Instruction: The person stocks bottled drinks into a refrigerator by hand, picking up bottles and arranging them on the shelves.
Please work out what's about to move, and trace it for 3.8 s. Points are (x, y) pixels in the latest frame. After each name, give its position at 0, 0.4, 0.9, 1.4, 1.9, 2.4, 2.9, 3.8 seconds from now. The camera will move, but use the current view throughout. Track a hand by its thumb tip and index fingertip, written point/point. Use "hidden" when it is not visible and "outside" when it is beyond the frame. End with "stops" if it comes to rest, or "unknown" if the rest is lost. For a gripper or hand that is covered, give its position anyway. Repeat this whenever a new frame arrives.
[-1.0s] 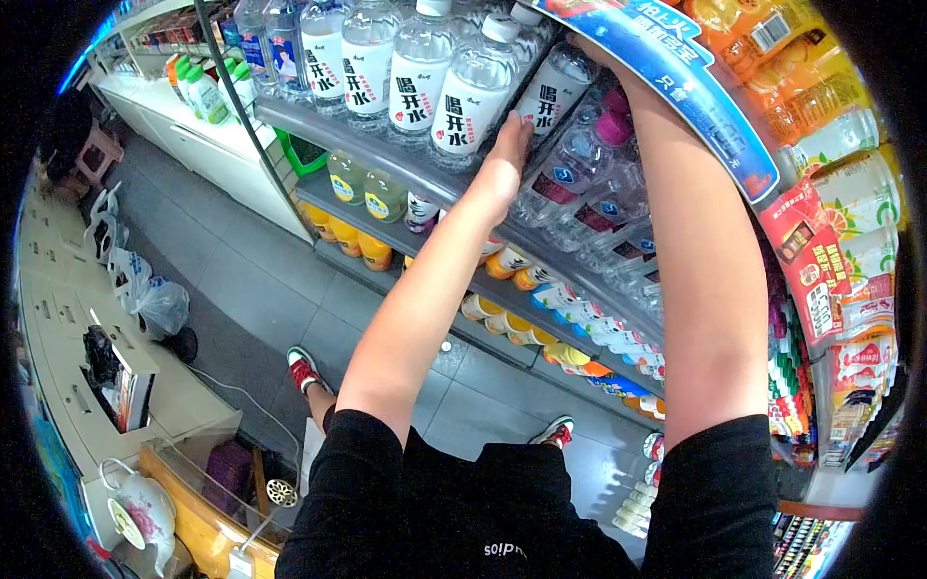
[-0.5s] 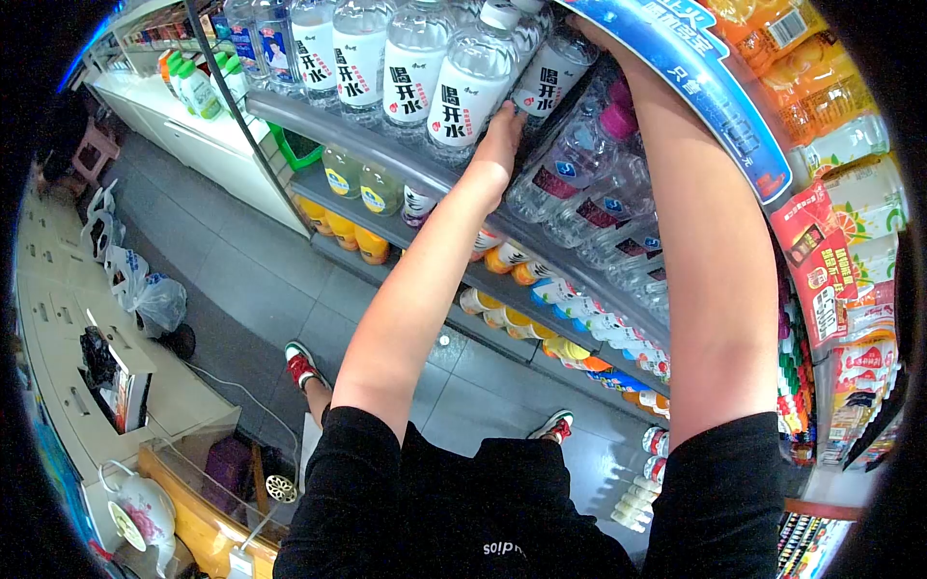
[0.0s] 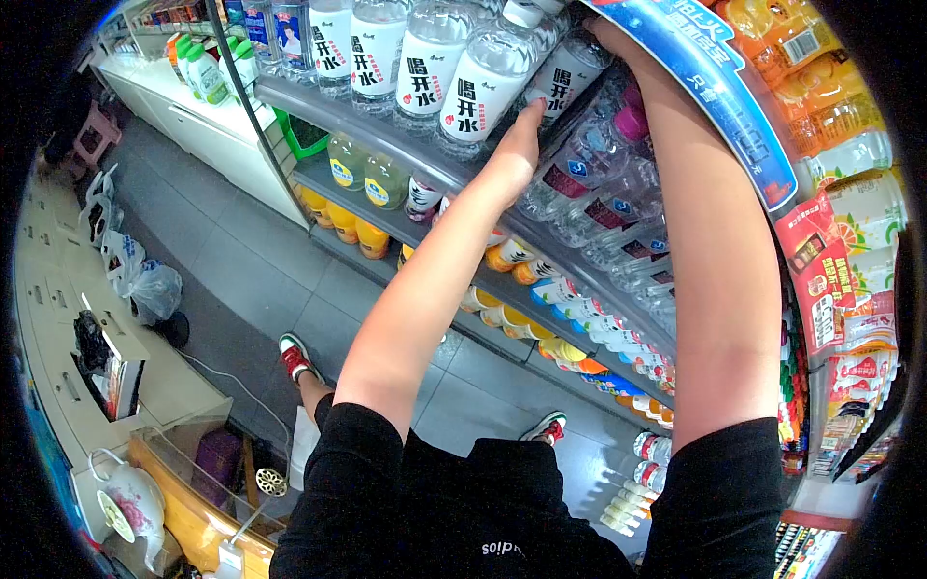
clear water bottle with white label: (448, 346) (448, 346) (448, 346) (435, 339) (430, 336) (421, 329) (497, 347) (534, 132)
left hand: (533, 98)/(544, 104) (533, 94)/(542, 99) (532, 95)/(541, 98) (406, 239)/(445, 234) (350, 362)/(359, 364) (355, 374)/(353, 366) (494, 376)/(486, 317) (532, 222)/(497, 173)
right hand: outside outside (593, 4)/outside (521, 196)/(525, 149) (435, 340)/(437, 319) (424, 329)/(427, 315) (515, 361)/(509, 328) (565, 92)/(567, 62)

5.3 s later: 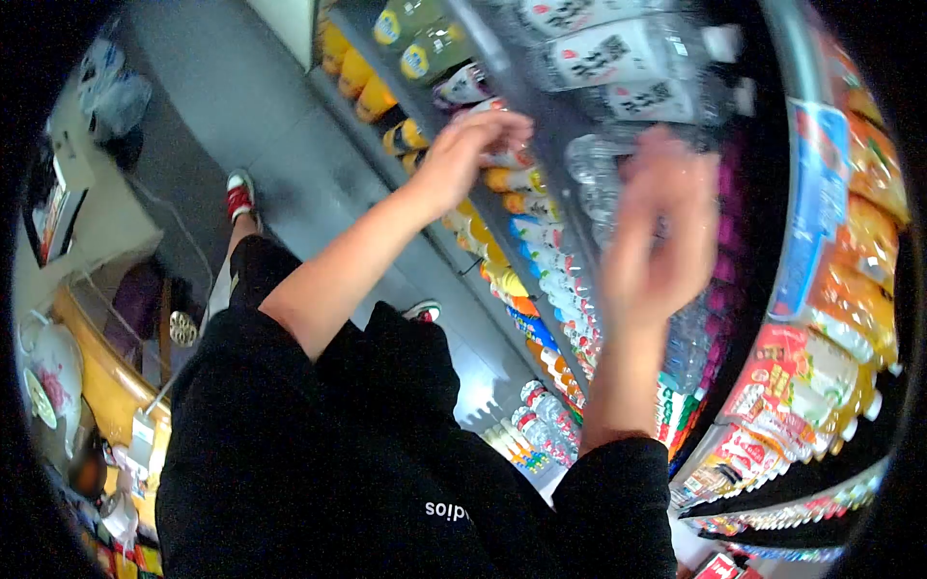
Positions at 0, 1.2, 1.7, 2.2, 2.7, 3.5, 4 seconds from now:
clear water bottle with white label: hidden (447, 250) (584, 212) (609, 108) (620, 93) (627, 87) (630, 90)
left hand: (495, 127)/(522, 122) (396, 268)/(407, 218) (572, 281)/(607, 209) (593, 197)/(585, 118) (602, 171)/(601, 106) (607, 156)/(604, 98) (609, 155)/(602, 98)
right hand: (619, 181)/(633, 160) (469, 248)/(473, 255) (668, 314)/(702, 295) (702, 157)/(729, 145) (720, 100)/(746, 88) (711, 106)/(758, 94) (708, 100)/(742, 92)

